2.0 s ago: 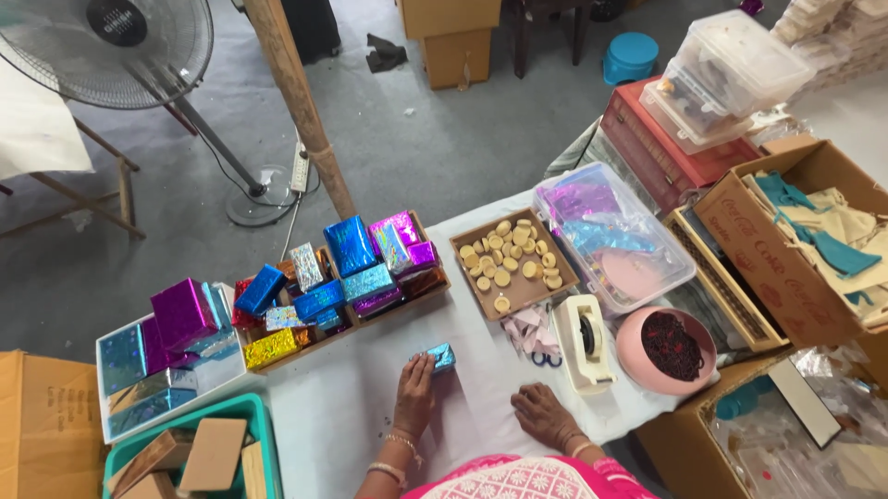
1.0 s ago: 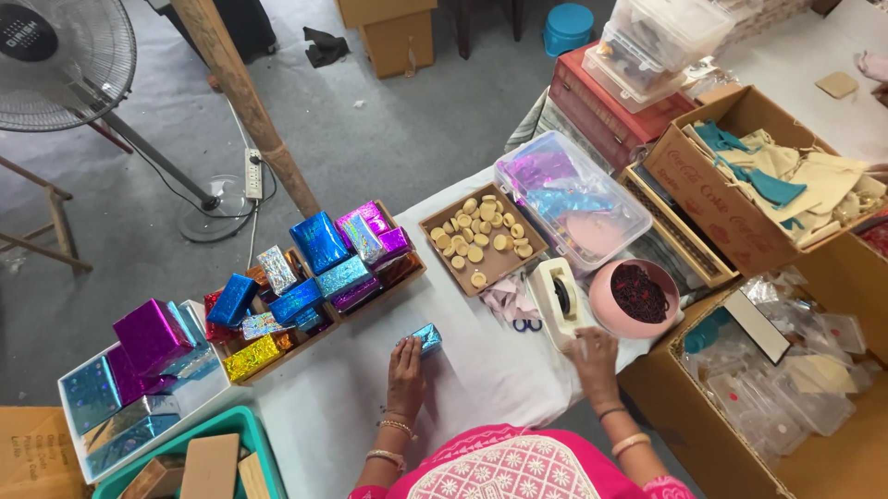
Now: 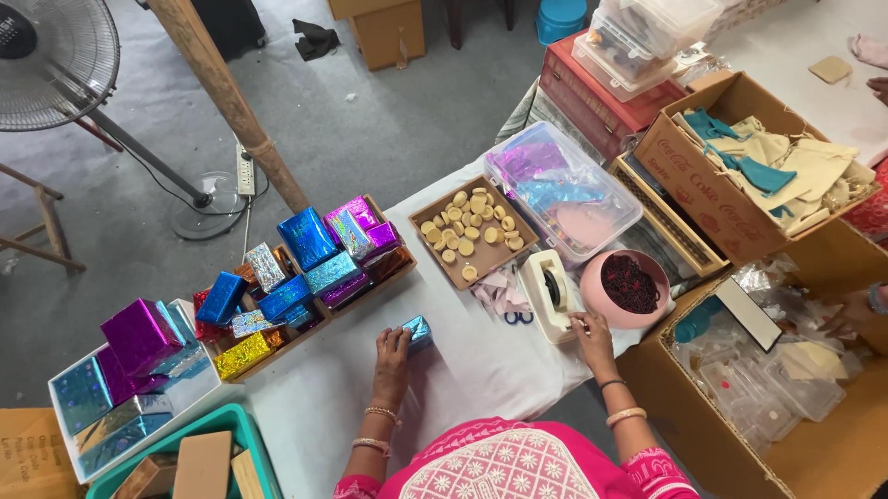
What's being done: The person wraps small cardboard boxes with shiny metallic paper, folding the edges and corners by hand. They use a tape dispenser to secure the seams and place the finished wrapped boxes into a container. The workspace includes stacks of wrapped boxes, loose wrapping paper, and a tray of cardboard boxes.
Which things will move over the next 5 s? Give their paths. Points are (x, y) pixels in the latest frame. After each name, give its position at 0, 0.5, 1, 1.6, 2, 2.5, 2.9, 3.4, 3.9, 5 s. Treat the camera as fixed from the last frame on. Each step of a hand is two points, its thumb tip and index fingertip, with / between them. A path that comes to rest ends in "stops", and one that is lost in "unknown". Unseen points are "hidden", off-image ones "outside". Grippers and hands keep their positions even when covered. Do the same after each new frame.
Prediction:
small box wrapped in light blue metallic paper: (413, 333) (408, 329) (396, 324) stops
left hand: (397, 357)/(409, 328) (390, 350)/(400, 323) (380, 347)/(389, 319) (386, 346)/(388, 317) (386, 343)/(389, 317) (388, 342)/(390, 316) (389, 344)/(390, 317) (389, 345)/(390, 321) stops
right hand: (573, 319)/(570, 315) (572, 324)/(572, 321) (571, 325)/(572, 322) (573, 319)/(578, 321) (575, 329)/(586, 323) (576, 335)/(577, 336) (574, 333)/(575, 337) (574, 330)/(574, 333) (574, 330)/(576, 333) (553, 356)/(554, 353)

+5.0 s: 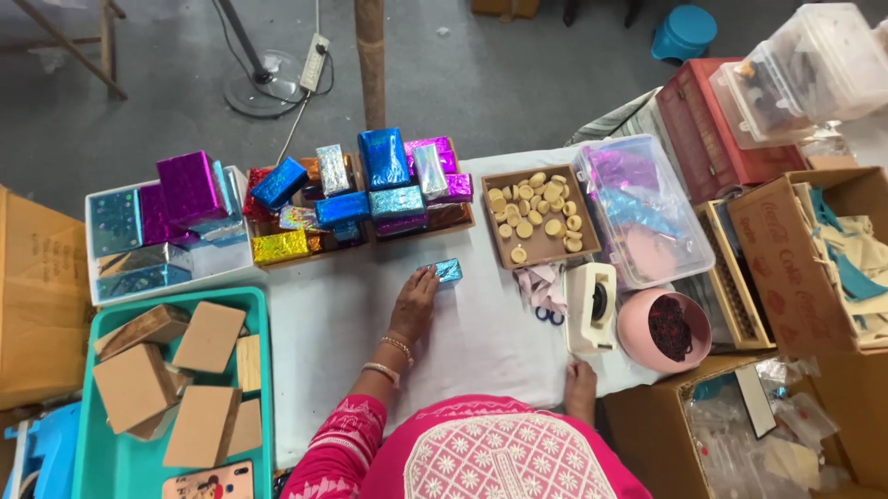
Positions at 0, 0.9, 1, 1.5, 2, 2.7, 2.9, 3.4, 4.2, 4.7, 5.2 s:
small box wrapped in light blue metallic paper: (444, 273) (429, 273) (433, 271) (435, 273) (443, 271) (448, 284) (444, 295) (423, 323) (326, 335) (202, 284) (148, 225)
left hand: (426, 290)/(435, 275) (426, 292)/(434, 274) (426, 291)/(434, 274) (426, 291)/(435, 275) (423, 297)/(438, 272) (430, 313)/(443, 288) (434, 337)/(447, 314) (421, 336)/(412, 323) (327, 349)/(318, 336) (211, 300)/(192, 304) (135, 239)/(124, 249)
right hand: (568, 366)/(570, 363) (438, 268)/(445, 266) (438, 268)/(445, 265) (441, 274)/(453, 261) (443, 274)/(457, 260) (472, 274)/(470, 280) (461, 288)/(460, 290) (449, 332)/(447, 314) (470, 331)/(467, 319) (476, 328)/(476, 311) (476, 335)/(476, 324)

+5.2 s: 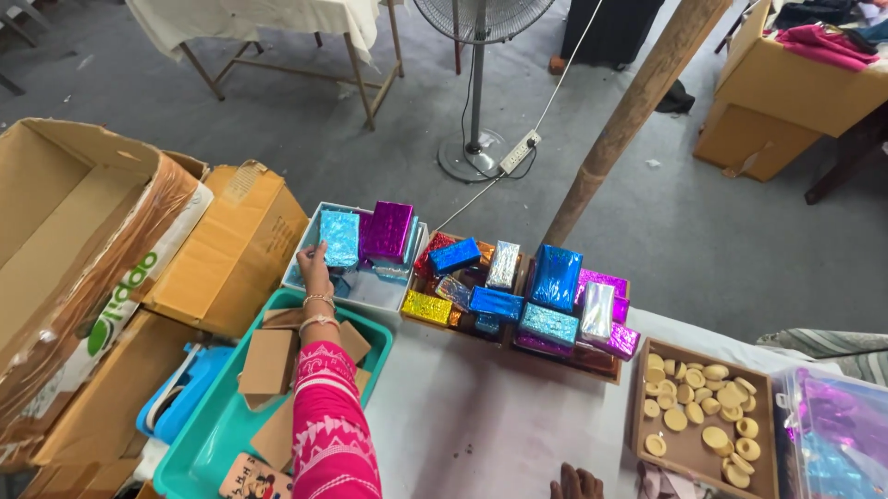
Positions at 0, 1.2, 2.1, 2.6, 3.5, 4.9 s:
small box wrapped in light blue metallic paper: (339, 238) (351, 231) (351, 231) (349, 238) (464, 468) (566, 457)
left hand: (322, 238)/(311, 241) (346, 360)/(344, 352) (349, 264)/(319, 232) (350, 264)/(315, 244) (436, 432)/(442, 427) (539, 425)/(547, 403)
right hand: (553, 477)/(558, 465) (561, 474)/(557, 463) outside/(568, 490) (556, 497)/(569, 479) (544, 482)/(551, 465) (554, 459)/(565, 422)

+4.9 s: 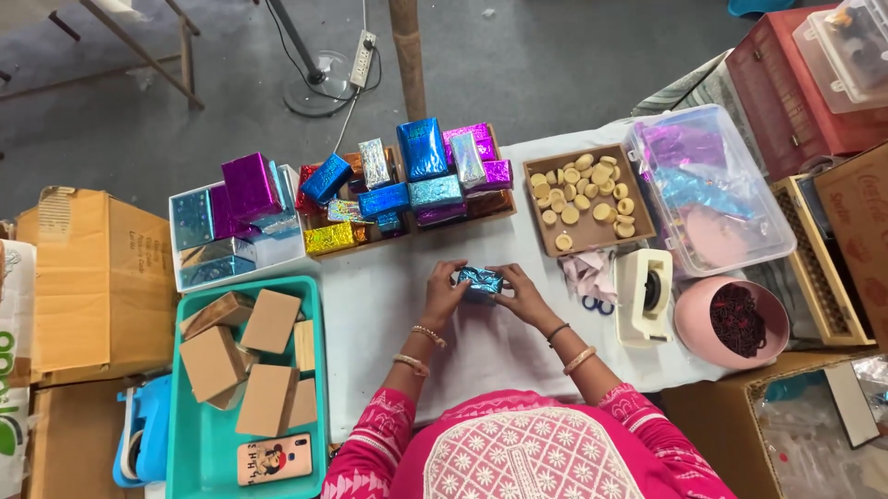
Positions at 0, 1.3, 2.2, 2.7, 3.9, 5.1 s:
right hand: (491, 299)/(485, 266) (489, 286)/(486, 278) (478, 285)/(483, 281) stops

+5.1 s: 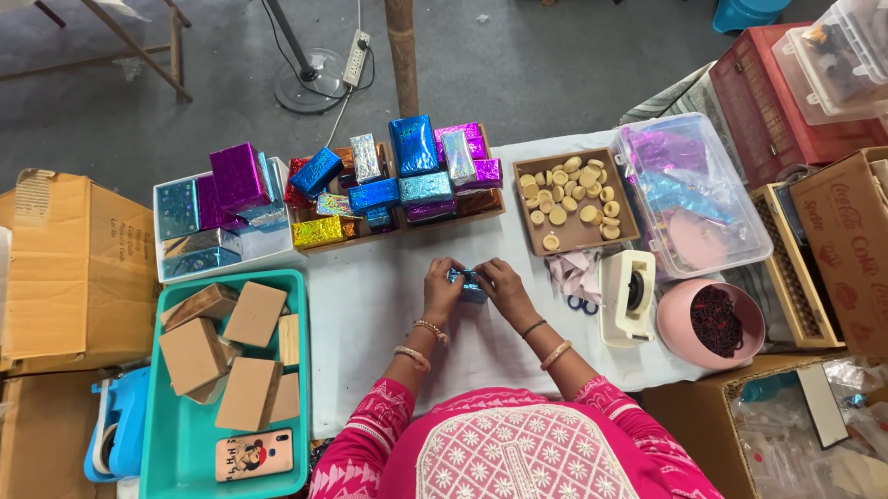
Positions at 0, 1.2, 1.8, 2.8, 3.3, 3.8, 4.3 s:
left hand: (461, 276)/(460, 268) (456, 286)/(462, 271) (454, 294)/(466, 281) (463, 287)/(465, 266) (463, 289)/(470, 272) (462, 287)/(473, 274) (455, 294)/(475, 279)
right hand: (478, 280)/(476, 270) (480, 298)/(473, 283) (480, 291)/(485, 282) (482, 279)/(489, 269) (485, 263)/(488, 260) (481, 274)/(480, 268) (487, 268)/(483, 258)

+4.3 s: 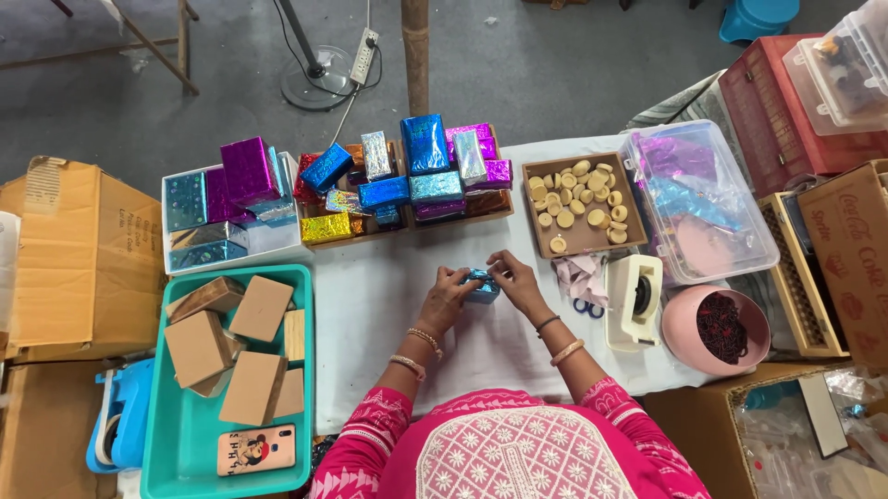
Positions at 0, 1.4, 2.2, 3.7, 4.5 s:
right hand: (493, 271)/(489, 261) (484, 275)/(484, 274) (485, 282)/(486, 277) (485, 285)/(488, 278) (479, 290)/(486, 282)

